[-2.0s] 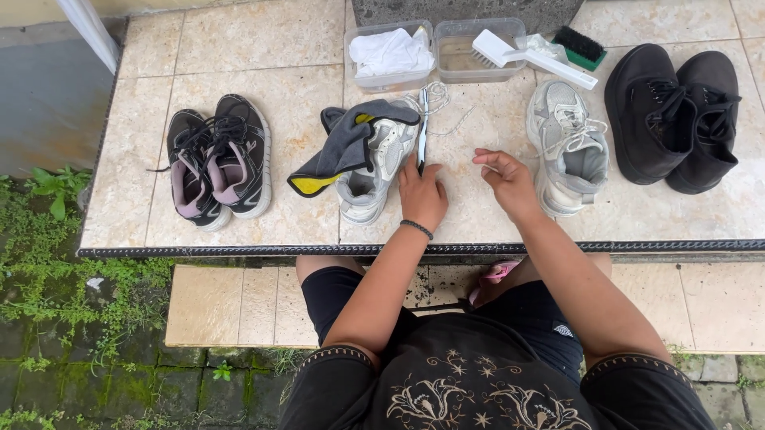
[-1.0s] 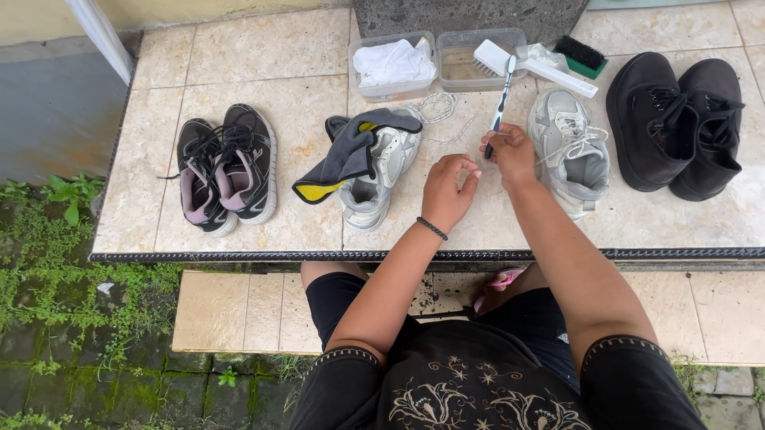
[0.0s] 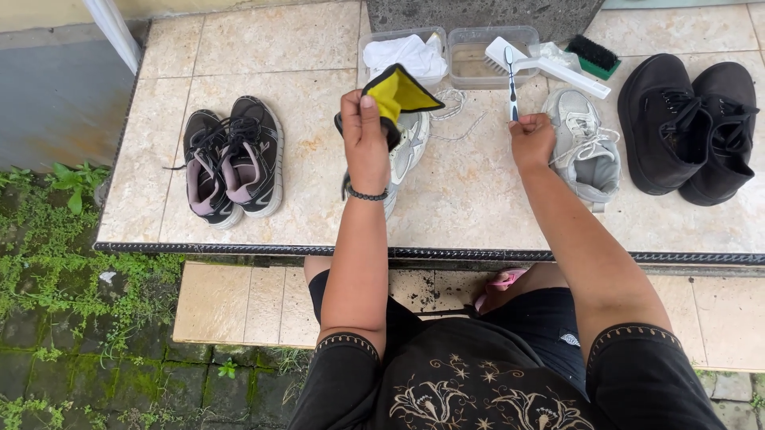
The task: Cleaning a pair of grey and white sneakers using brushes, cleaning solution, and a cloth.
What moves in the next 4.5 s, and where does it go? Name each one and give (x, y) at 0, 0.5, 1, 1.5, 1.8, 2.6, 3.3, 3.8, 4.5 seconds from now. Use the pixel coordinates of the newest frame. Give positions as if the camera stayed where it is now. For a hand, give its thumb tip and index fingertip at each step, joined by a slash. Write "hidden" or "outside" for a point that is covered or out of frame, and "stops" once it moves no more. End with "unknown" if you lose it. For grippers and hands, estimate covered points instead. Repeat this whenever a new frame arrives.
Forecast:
grey and yellow cloth: (392, 102) (432, 138) (464, 129) (481, 205) (474, 208) (473, 202) (472, 215) stops
unlaced grey and white sneaker: (403, 153) (403, 153) (403, 153) (403, 153) (400, 152) (396, 140) (448, 172) (455, 168) (455, 168)
left hand: (362, 101)/(375, 100) (487, 134)/(490, 132) (411, 86)/(417, 79) (472, 188)/(473, 184) (391, 157)/(370, 138) (352, 155)/(357, 139) (415, 164)/(420, 155) (432, 142)/(429, 148) (437, 120)/(450, 87)
right hand: (514, 123)/(521, 122) (474, 138)/(500, 105) (548, 93)/(552, 95) (514, 163)/(500, 166) (476, 175)/(479, 153) (442, 190)/(437, 173) (483, 174)/(485, 161) (490, 170)/(489, 160) (481, 171)/(489, 158)

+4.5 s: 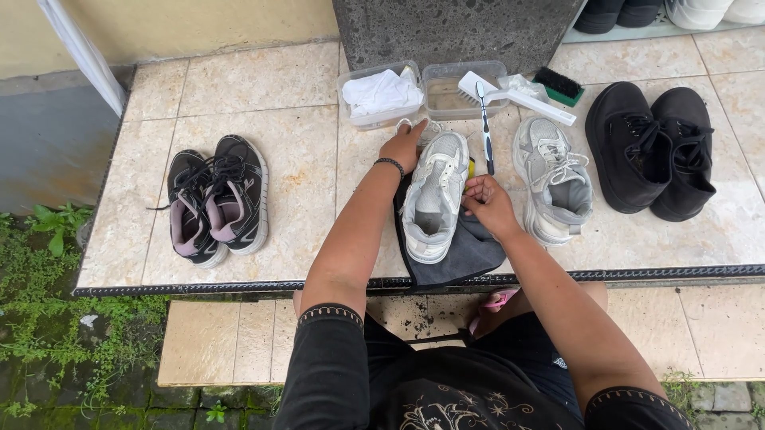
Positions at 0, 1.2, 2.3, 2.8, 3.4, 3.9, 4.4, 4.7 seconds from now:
loose white shoelace: (421, 130) (400, 143) hidden (390, 154) (384, 158) stops
left hand: (415, 152)/(425, 121) (395, 150)/(393, 151) (400, 137)/(384, 119) (402, 150)/(395, 141) (408, 179)/(413, 180) (410, 178)/(415, 177) (403, 180)/(406, 178) (403, 180)/(405, 179)
right hand: (460, 198)/(466, 185) (459, 197)/(466, 184) (458, 199)/(465, 185) (458, 198)/(465, 185) (458, 197)/(464, 185) (463, 197)/(465, 188) (480, 178)/(480, 173) (482, 154)/(491, 142)

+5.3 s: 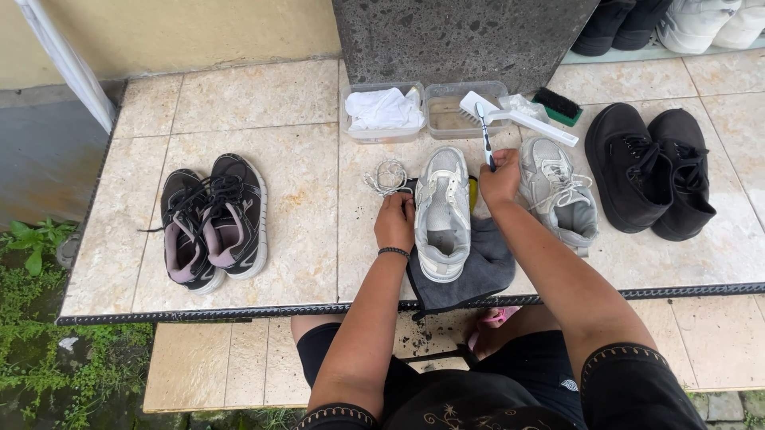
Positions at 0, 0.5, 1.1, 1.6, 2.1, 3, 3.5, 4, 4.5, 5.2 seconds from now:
blue and white toothbrush: (485, 137) (469, 127) (440, 126) (423, 135) (418, 142) stops
left hand: (409, 201)/(409, 200) (409, 200)/(409, 199) (410, 201)/(410, 199) (410, 201)/(411, 199) (413, 202)/(413, 201) (412, 201)/(407, 193) (411, 200)/(412, 184) (411, 199)/(417, 190) (410, 200)/(416, 192) (406, 200)/(412, 194)
right hand: (486, 165)/(497, 156) (477, 147)/(479, 143) (430, 136)/(440, 125) (408, 129)/(414, 138) (399, 146)/(411, 148) (404, 148)/(410, 143) (524, 130)/(529, 116) (514, 120)/(514, 109) (524, 116)/(526, 107) (518, 124)/(521, 114)

